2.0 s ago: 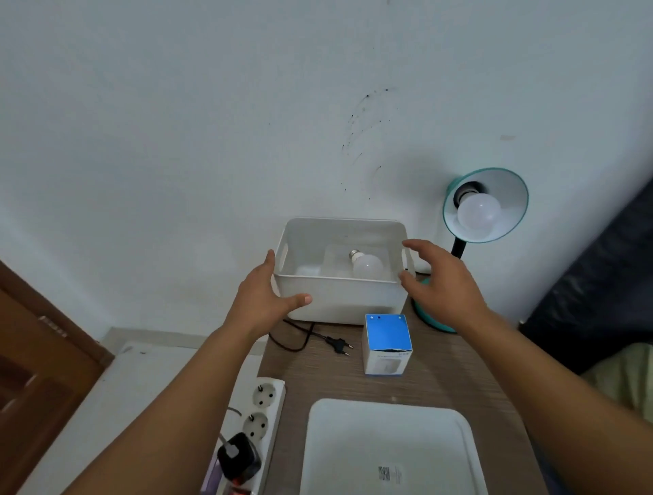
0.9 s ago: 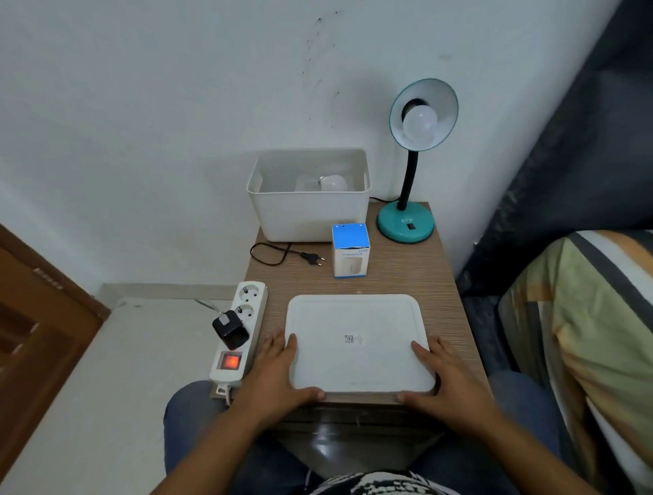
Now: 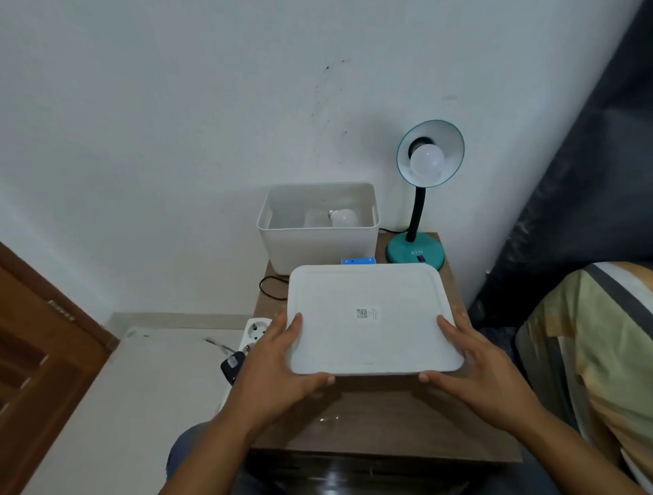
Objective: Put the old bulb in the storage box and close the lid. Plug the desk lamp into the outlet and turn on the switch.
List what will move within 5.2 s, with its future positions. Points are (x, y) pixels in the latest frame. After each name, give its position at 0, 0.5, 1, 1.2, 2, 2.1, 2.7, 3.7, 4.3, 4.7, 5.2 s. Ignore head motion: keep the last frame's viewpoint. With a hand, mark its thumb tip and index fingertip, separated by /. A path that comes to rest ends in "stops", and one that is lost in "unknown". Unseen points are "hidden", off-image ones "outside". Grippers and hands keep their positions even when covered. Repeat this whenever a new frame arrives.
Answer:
white plastic box lid: (370, 316) (331, 235) (320, 204) stops
black lamp plug with cord: (322, 292) (322, 292) (322, 292) (322, 292) (322, 292) (322, 292) (322, 292) (319, 294) (317, 310) (293, 311) (262, 318)
left hand: (334, 372)/(294, 304) (297, 278)/(260, 223) (289, 236)/(263, 197) (291, 232)/(265, 197) (289, 235)/(265, 199) (289, 234)/(265, 198) (282, 236)/(262, 204) (251, 324)/(259, 310) (249, 334)/(257, 314) (248, 334)/(255, 317) (247, 335)/(255, 323)
right hand: (422, 375)/(443, 309) (373, 273)/(401, 219) (351, 231)/(378, 194) (350, 229)/(377, 194) (351, 234)/(376, 197) (351, 234)/(376, 197) (348, 230)/(373, 199) (306, 297)/(306, 280) (303, 310)/(306, 300) (281, 313)/(282, 296) (261, 313)/(253, 310)

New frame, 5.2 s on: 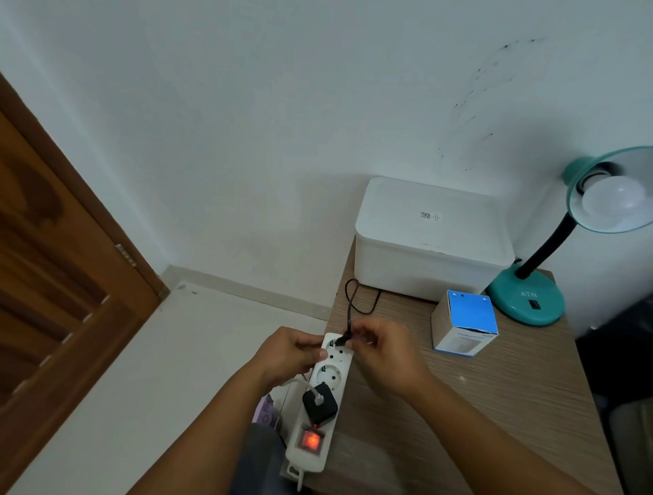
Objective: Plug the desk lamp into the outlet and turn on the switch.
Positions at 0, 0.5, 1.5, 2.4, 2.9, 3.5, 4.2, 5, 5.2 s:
black lamp plug with cord: (343, 340) (338, 347) stops
left hand: (324, 355)/(332, 342) (322, 356)/(334, 334) (323, 355)/(333, 335) (322, 358)/(329, 336) (364, 311)/(364, 295) (533, 391)/(528, 357) (553, 352)/(522, 298) (547, 355)/(521, 301) (546, 355)/(521, 301)
right hand: (349, 339)/(341, 334) (344, 344)/(331, 336) (334, 347)/(332, 345) (336, 348)/(332, 345) (422, 392)/(416, 368) (570, 406)/(572, 376) (538, 331)/(546, 301) (532, 334)/(542, 303) (532, 334)/(542, 303)

